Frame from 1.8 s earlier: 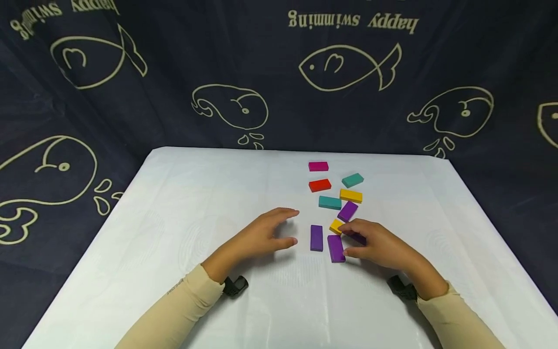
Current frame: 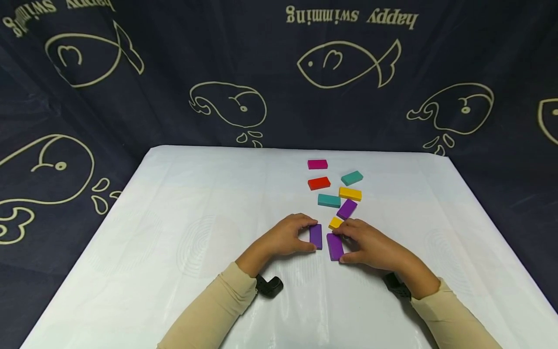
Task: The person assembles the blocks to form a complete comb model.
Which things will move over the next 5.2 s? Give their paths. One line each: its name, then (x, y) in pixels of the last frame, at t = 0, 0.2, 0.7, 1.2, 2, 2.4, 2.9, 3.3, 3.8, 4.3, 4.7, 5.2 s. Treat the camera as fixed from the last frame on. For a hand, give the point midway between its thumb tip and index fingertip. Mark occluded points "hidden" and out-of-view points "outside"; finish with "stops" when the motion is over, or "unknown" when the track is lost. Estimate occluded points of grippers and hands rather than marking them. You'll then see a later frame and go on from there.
dark purple rectangular block: (316, 237) (316, 237) (316, 236) (315, 235) (293, 192) (277, 176) stops
purple rectangular block: (335, 246) (335, 246) (335, 246) (335, 246) (335, 246) (335, 246) (335, 246) (335, 246) (335, 246) (336, 248) (335, 240) (314, 215)
left hand: (317, 237) (318, 237) (317, 237) (317, 235) (293, 192) (276, 175) (272, 176) stops
right hand: (336, 248) (336, 249) (337, 250) (337, 250) (337, 250) (337, 250) (337, 251) (337, 250) (338, 251) (338, 250) (337, 241) (316, 217)

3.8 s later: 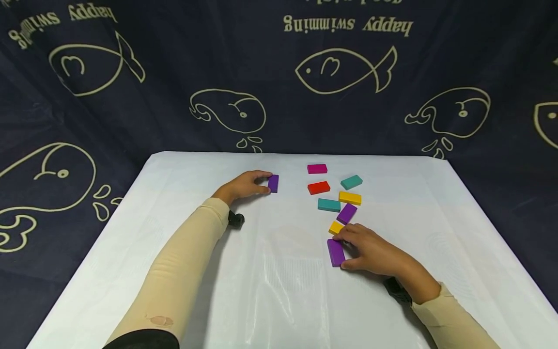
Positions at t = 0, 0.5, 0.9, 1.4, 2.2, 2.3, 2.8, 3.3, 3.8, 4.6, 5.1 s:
purple rectangular block: (336, 253) (336, 252) (335, 244) (314, 220) (279, 202) (275, 200) stops
right hand: (338, 255) (338, 255) (337, 245) (316, 222) (280, 203) (277, 201) stops

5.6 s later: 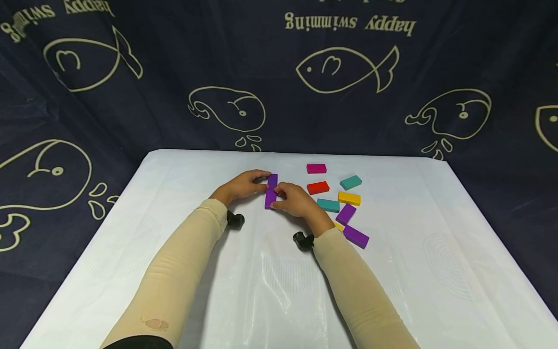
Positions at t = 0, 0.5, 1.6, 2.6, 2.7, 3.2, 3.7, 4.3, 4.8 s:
left hand: (269, 180) (270, 182) (267, 195) stops
right hand: (273, 201) (273, 201) (272, 200) (325, 209) (334, 214) (355, 231) (356, 237) (357, 242) (356, 243)

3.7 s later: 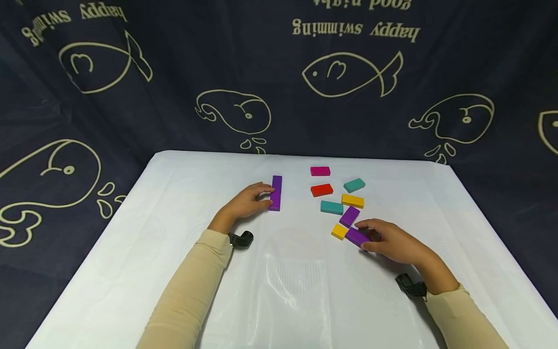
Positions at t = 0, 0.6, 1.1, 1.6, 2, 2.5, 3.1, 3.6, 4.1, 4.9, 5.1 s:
purple rectangular block: (357, 238) (356, 243) (356, 243) (356, 245) (358, 245) (348, 231) (318, 216) (291, 215) (277, 221) stops
right hand: (360, 239) (360, 244) (360, 245) (360, 247) (361, 247) (352, 235) (322, 219) (293, 216) (279, 221) stops

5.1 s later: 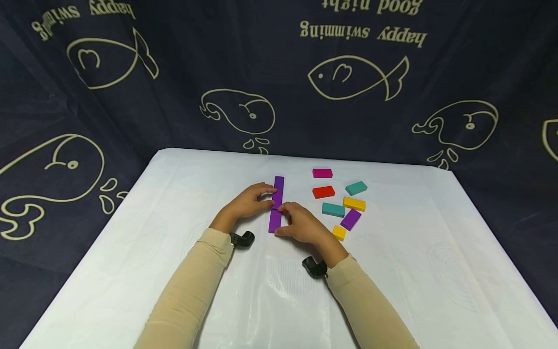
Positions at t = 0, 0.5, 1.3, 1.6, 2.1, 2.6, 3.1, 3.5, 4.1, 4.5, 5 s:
left hand: (274, 197) (274, 197) (274, 197) (274, 200) (273, 208) stops
right hand: (277, 223) (277, 222) (277, 221) (277, 222) (277, 222) (277, 221) (289, 217) (323, 221) (340, 233) stops

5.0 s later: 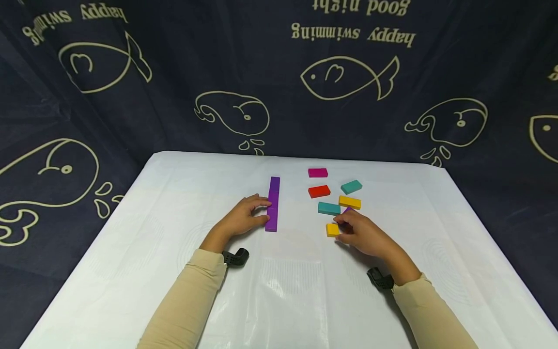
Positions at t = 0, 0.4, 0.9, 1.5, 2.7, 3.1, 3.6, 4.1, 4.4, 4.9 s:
small yellow cube: (333, 230) (332, 232) (331, 233) (315, 224) (274, 227) (272, 230) (270, 235) stops
right hand: (338, 232) (337, 236) (336, 235) (321, 226) (279, 229) (275, 233) (274, 237) stops

